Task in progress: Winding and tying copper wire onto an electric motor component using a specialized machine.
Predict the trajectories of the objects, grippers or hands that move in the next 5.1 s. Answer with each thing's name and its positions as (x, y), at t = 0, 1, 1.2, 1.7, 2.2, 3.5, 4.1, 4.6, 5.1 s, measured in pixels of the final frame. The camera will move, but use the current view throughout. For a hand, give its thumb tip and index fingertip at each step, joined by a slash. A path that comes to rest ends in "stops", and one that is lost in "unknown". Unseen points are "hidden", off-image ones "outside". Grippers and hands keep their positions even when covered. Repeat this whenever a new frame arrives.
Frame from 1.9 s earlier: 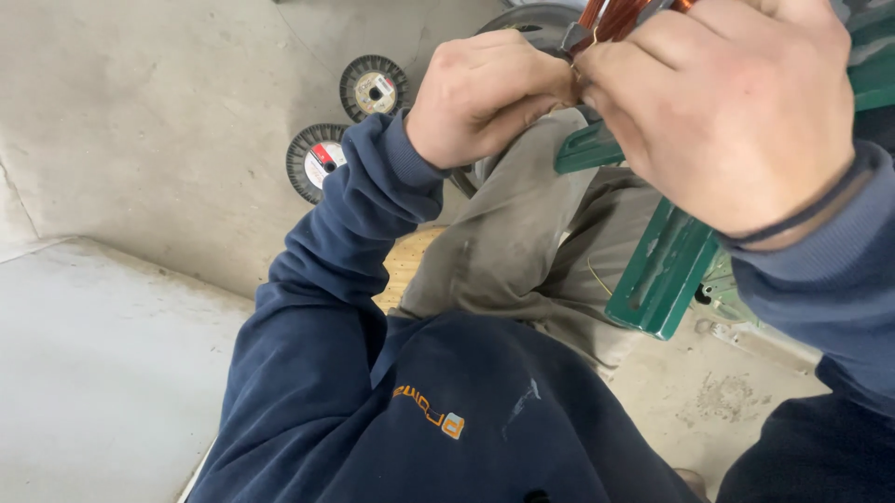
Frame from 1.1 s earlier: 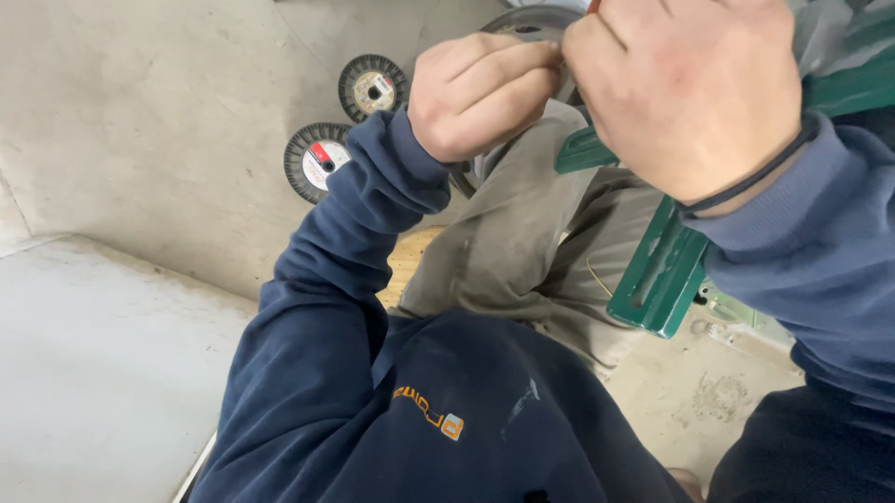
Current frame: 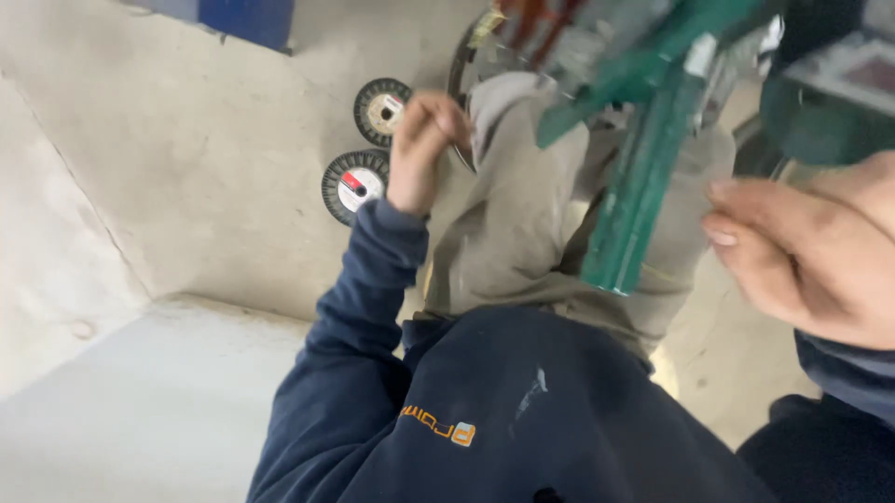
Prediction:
green metal winding frame with copper coils: (664, 91) (568, 143) stops
yellow tying string: hidden (686, 212) (623, 219) (668, 201) (666, 188) (665, 213) stops
left hand: (442, 120)/(447, 112) (633, 227)/(659, 213) (605, 171)/(614, 181) (626, 220)/(634, 209) (594, 189)/(605, 172) (629, 205)/(631, 202) (624, 207)/(619, 208) (624, 206)/(624, 205) (620, 214)/(620, 208)
right hand: (706, 227)/(710, 185) (647, 229)/(656, 232) (599, 227)/(610, 231) (649, 211)/(654, 216) (657, 210)/(660, 208) (642, 207)/(632, 223) (639, 211)/(626, 222) (631, 209)/(628, 218) (646, 217)/(644, 212)

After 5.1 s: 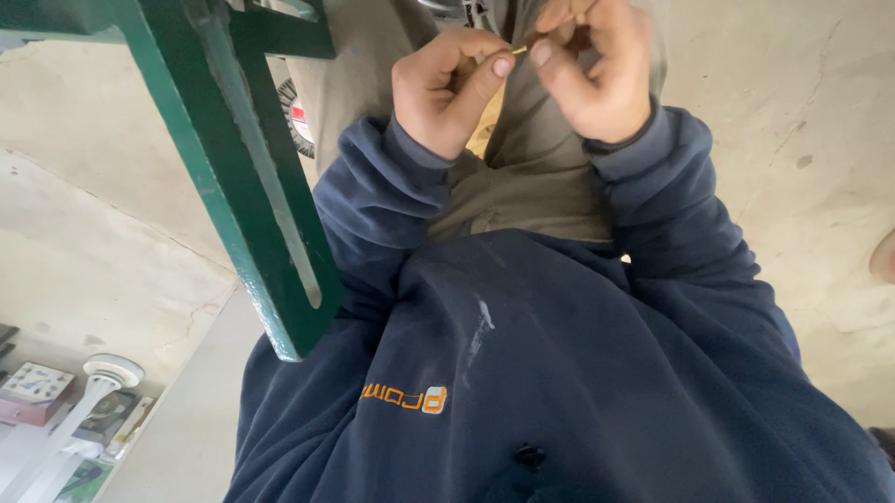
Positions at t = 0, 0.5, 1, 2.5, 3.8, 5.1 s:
yellow tying string: (517, 52) (514, 50) (514, 57) (509, 58) (500, 65) (508, 57)
left hand: (508, 64)/(505, 55) (506, 60)/(502, 54) (505, 64)/(499, 59) (496, 60)/(496, 49) (491, 63)/(492, 65) (482, 61)/(479, 60)
right hand: (550, 45)/(546, 38) (532, 42)/(534, 47) (530, 45)/(536, 65) (517, 59)/(528, 47) (508, 65)/(515, 57) (523, 56)/(534, 52)

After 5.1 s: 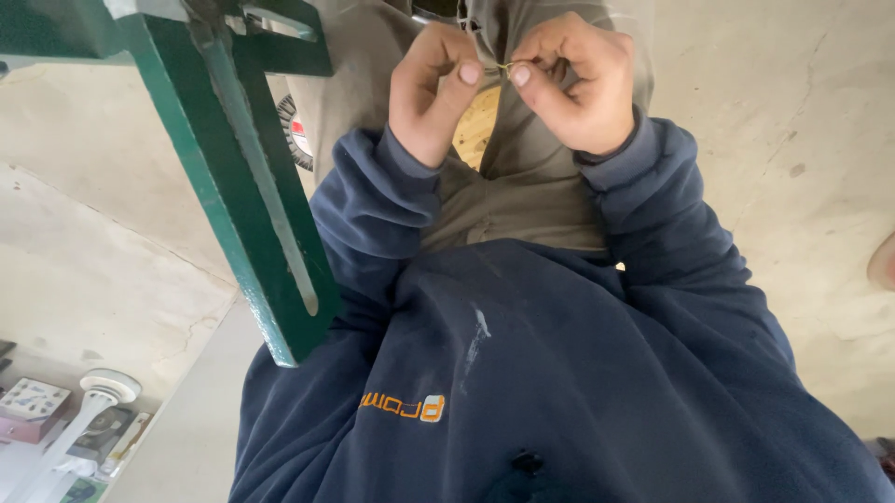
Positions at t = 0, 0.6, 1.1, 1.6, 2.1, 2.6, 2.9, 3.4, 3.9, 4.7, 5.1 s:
yellow tying string: (502, 66) (523, 67) (546, 119) (403, 222) (422, 140) (518, 171) (471, 166) (510, 168) (408, 158) (447, 130) (460, 129)
yellow string strand: hidden hidden hidden hidden (558, 125) (557, 150) (569, 126) (575, 150) (524, 67) stops
left hand: (476, 69)/(474, 69) (508, 89)/(498, 89) (519, 253)/(510, 251) (382, 288)/(359, 271) (356, 166)/(384, 176) (503, 188)/(494, 188) (470, 176)/(465, 152) (520, 181)/(506, 178) (370, 132)/(424, 100) (344, 144)/(378, 120) (430, 147)/(430, 138)
right hand: (516, 64)/(526, 60) (544, 53)/(549, 53) outside/(571, 13) outside/(762, 16) (609, 116)/(615, 115) (619, 115)/(624, 117) (680, 84)/(683, 88) (647, 121)/(660, 121) (692, 25)/(694, 16) (487, 112)/(497, 107) (487, 112)/(503, 105)

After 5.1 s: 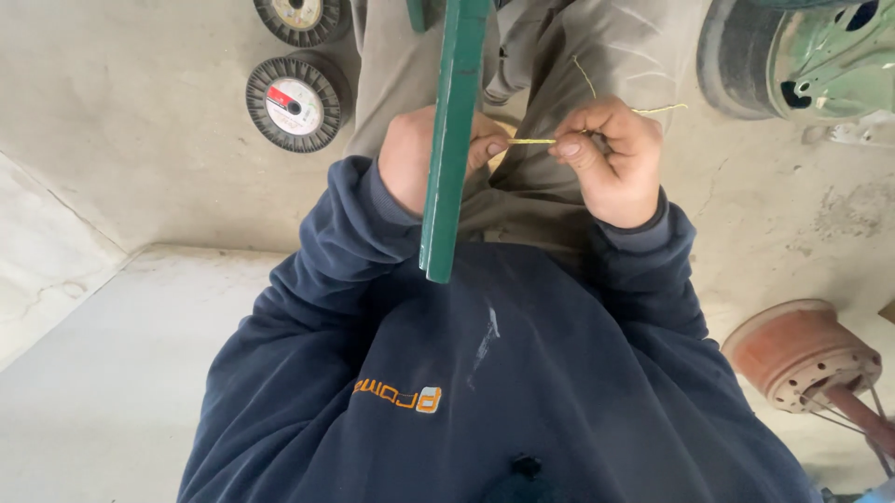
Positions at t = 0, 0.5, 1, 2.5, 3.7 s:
yellow tying string: (531, 141) (559, 144) (489, 159) outside outside
left hand: (504, 147)/(501, 140) (501, 162)/(496, 170) (482, 165)/(476, 162) outside outside
right hand: (561, 135)/(569, 133) (654, 113)/(622, 124) (486, 170)/(484, 148) (419, 190)/(425, 181) (420, 184)/(423, 176)

